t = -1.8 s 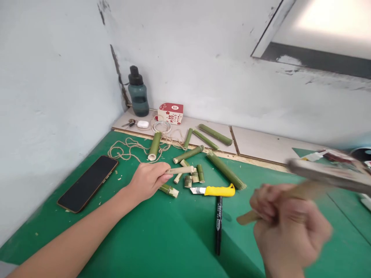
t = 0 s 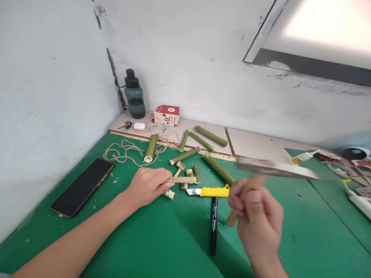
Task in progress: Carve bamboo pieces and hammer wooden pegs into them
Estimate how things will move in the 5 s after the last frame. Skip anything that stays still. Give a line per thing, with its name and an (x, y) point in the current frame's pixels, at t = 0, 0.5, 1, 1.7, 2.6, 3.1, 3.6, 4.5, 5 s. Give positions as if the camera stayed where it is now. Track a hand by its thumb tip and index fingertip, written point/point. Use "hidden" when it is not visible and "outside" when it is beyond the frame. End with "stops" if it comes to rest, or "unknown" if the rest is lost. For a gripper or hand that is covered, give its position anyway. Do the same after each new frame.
wooden-handled hammer: (250, 189) (216, 198) (218, 198) (220, 206) (217, 222) (226, 217) (275, 216) (278, 234) (278, 234)
small wooden-handled carving chisel: (181, 180) (187, 198) (191, 197) (203, 199) (208, 205) (213, 189) (198, 174) (208, 254) (250, 218)
thin shaved bamboo tube: hidden hidden (175, 196) (186, 198) (181, 200) (176, 188) (172, 176) (171, 236) (146, 220)
left hand: (172, 184)/(168, 182) (183, 200)/(171, 198) (186, 201)/(175, 199) (190, 205)/(180, 207) (194, 220)/(186, 194) (175, 189)/(163, 190) (168, 181)/(159, 183) (157, 235)/(147, 246) (137, 223)/(115, 243)
right hand: (247, 191)/(233, 193) (200, 197)/(192, 200) (200, 198)/(196, 196) (200, 200)/(195, 202) (204, 221)/(219, 214) (222, 185)/(210, 183) (265, 205)/(262, 198) (181, 258)/(194, 270) (250, 224)/(261, 239)

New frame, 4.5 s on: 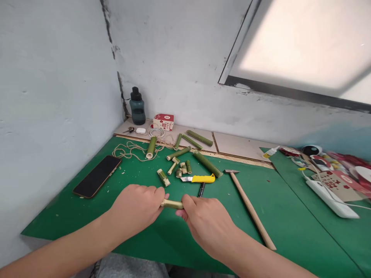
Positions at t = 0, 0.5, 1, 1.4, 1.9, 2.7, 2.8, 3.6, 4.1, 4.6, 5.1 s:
small wooden-handled carving chisel: (194, 206) (219, 180) (201, 168) (200, 168) (198, 170) (220, 165) (221, 165) (222, 166) (219, 165) (200, 172) (201, 171)
thin shaved bamboo tube: (169, 204) (152, 190) (150, 179) (149, 178) (153, 178) (186, 156) (194, 149) (203, 152) stops
short green bamboo tube with loose fibre: (178, 141) (178, 141) (178, 141) (178, 141) (178, 141) (178, 141) (178, 141) (179, 133) (167, 134) (162, 153) (169, 159)
left hand: (160, 199)/(153, 207) (147, 188)/(134, 197) (161, 166)/(150, 176) (160, 167)/(152, 174) (163, 170)/(155, 176) (187, 159)/(188, 152) (194, 151)/(194, 146) (183, 138)/(180, 137) (165, 131)/(167, 135) (160, 149)/(162, 149) (165, 153)/(166, 154)
right hand: (177, 209)/(186, 216) (218, 183)/(226, 192) (201, 163)/(204, 173) (197, 168)/(201, 178) (197, 167)/(198, 182) (227, 158)/(217, 167) (228, 159)/(218, 167) (227, 158)/(219, 167) (221, 159)/(215, 168) (200, 168)/(197, 177) (196, 170)/(193, 173)

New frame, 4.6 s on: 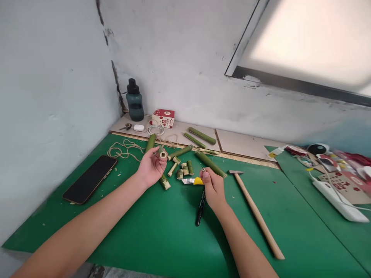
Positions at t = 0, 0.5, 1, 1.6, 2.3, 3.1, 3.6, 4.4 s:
small wooden-handled carving chisel: (205, 175) (205, 174) (206, 177) (203, 175) (203, 168) (193, 171) (202, 161) (204, 168)
short green bamboo tube with loose fibre: (162, 153) (170, 159) (172, 163) (175, 172) (171, 169) (158, 165) (158, 151) (167, 165)
yellow utility knife: (197, 181) (197, 181) (197, 181) (197, 181) (197, 181) (199, 181) (212, 171) (210, 175)
black marker pen: (201, 206) (201, 206) (201, 206) (201, 206) (201, 206) (201, 206) (206, 205) (209, 188)
left hand: (159, 148)/(163, 149) (165, 153)/(166, 154) (174, 160)/(172, 159) (181, 169)/(167, 172) (177, 161)/(172, 164) (152, 144)/(158, 156) (161, 146)/(155, 152) (166, 153)/(167, 153)
right hand: (204, 170)/(201, 180) (200, 173)/(196, 175) (200, 175)/(197, 178) (198, 174)/(197, 173) (205, 173)/(206, 162) (201, 183)/(200, 177) (211, 173)/(210, 170) (203, 172)/(204, 173)

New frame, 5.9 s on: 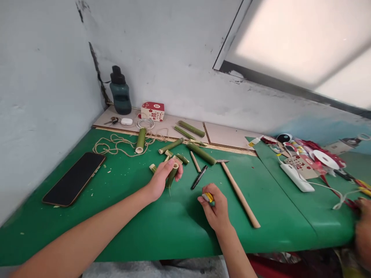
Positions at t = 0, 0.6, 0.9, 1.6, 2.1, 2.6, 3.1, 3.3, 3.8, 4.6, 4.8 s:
yellow utility knife: (209, 198) (206, 199) (203, 194) (207, 195) (193, 196) (185, 189) (184, 191) (182, 190) (185, 188) stops
left hand: (174, 158)/(181, 175) (173, 157)/(177, 179) (170, 152)/(171, 173) (168, 152)/(177, 171) (184, 162)/(176, 171) (190, 170)/(180, 176) stops
right hand: (201, 195)/(203, 194) (201, 200)/(197, 194) (199, 196)/(196, 191) (200, 192)/(200, 188) (189, 195)/(187, 191) (178, 189)/(176, 187) (178, 189)/(178, 188) (178, 188)/(178, 187) (178, 186)/(176, 185) stops

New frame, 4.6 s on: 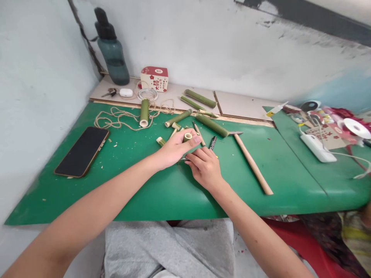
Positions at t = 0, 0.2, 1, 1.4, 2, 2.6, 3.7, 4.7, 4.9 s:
short green bamboo tube with loose fibre: (187, 141) (186, 141) (157, 131) (158, 133) (177, 148) (170, 127) (170, 127) (164, 123) (164, 124)
slender green bamboo tube: (193, 104) (193, 104) (191, 102) (195, 95) (203, 135) (184, 134) (163, 135) (161, 132) (161, 132)
thick long green bamboo tube: (212, 125) (212, 125) (212, 125) (212, 125) (212, 125) (212, 125) (215, 114) (195, 99) (195, 100)
left hand: (206, 137)/(194, 146) (205, 136)/(193, 145) (160, 105)/(154, 116) (162, 107)/(156, 115) (189, 125)/(187, 125) (165, 106)/(166, 113) (165, 106)/(160, 115) (159, 104)/(157, 113) (157, 106)/(154, 112)
right hand: (186, 159)/(184, 158) (186, 160)/(184, 158) (200, 110)/(198, 108) (193, 94)/(193, 93) (202, 128)/(202, 120) (181, 140)/(182, 134) (217, 120)/(217, 111) (199, 103)/(197, 97) (195, 108)/(190, 100)

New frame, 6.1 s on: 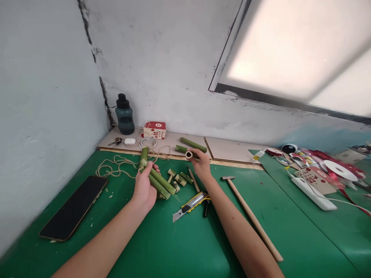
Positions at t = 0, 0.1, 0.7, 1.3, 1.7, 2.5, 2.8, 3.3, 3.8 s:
small wooden-handled carving chisel: (194, 180) (194, 180) (194, 180) (194, 180) (194, 180) (194, 180) (194, 180) (194, 180) (203, 172)
short green bamboo tube with loose fibre: (161, 180) (162, 178) (164, 180) (139, 188) stops
slender green bamboo tube: (157, 185) (157, 184) (157, 186) (152, 192) stops
green bamboo tube with knotted end: (192, 155) (191, 156) (196, 141) (196, 143) (178, 148) (202, 235) (186, 215) (156, 186) (170, 201)
left hand: (151, 160)/(152, 164) (151, 161)/(152, 164) (156, 164)/(153, 162) (156, 163)/(138, 148) (163, 163)/(153, 149) (198, 241)/(209, 221) (194, 222)/(191, 205) (172, 186)/(158, 180) (182, 207)/(176, 190)
right hand: (189, 155)/(187, 151) (189, 155)/(187, 150) (191, 148)/(188, 139) (195, 144)/(193, 138) (175, 161)/(171, 150) (196, 210)/(193, 200) (207, 203)/(201, 197) (206, 192)/(204, 186) (206, 176)/(205, 175)

